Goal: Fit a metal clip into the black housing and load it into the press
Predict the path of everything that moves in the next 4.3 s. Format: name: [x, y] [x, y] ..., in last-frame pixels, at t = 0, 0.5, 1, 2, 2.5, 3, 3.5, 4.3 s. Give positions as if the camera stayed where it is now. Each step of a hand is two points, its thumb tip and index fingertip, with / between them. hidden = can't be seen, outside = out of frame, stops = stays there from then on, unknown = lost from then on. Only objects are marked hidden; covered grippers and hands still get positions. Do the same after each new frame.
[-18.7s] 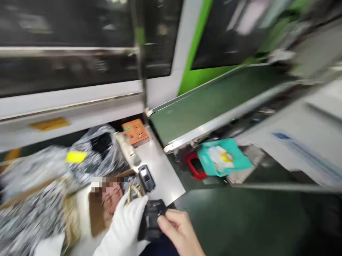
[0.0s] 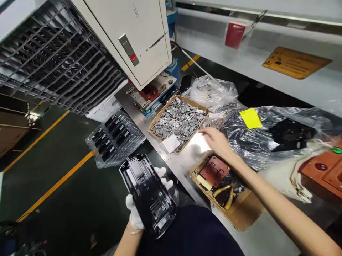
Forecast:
black plastic housing: [148, 195] [147, 160] [147, 137] hidden hidden [172, 150] [176, 146] [174, 142]
small metal clip: hidden hidden [183, 145] [183, 159] [174, 162] [166, 148] [170, 149] [176, 151]
right hand: [208, 133]/[204, 132] [181, 138]/[182, 138] [185, 135]/[182, 139] [189, 167]/[186, 158] [180, 177]/[170, 163] [170, 162]/[166, 152] [164, 154]/[163, 149] [175, 153]/[180, 147]

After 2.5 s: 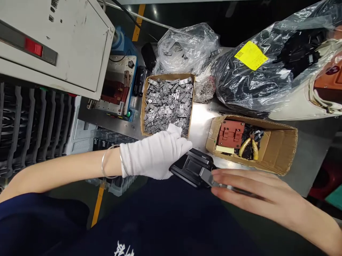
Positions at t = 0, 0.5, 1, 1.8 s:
black plastic housing: hidden [191, 157] [190, 146] [184, 141]
small metal clip: [211, 178] [184, 162] [188, 157] [193, 151]
right hand: [233, 195]/[210, 189] [204, 181]/[190, 170] [186, 169]/[181, 164] [196, 156]/[193, 142]

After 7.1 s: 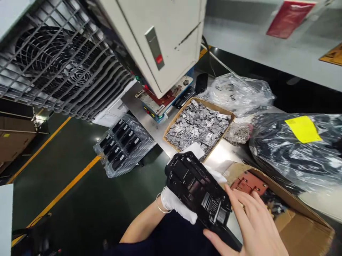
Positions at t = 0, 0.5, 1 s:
black plastic housing: [202, 199] [169, 115] [161, 92]
right hand: [209, 219]/[224, 187] [167, 126]/[183, 116] [157, 96]/[174, 91]

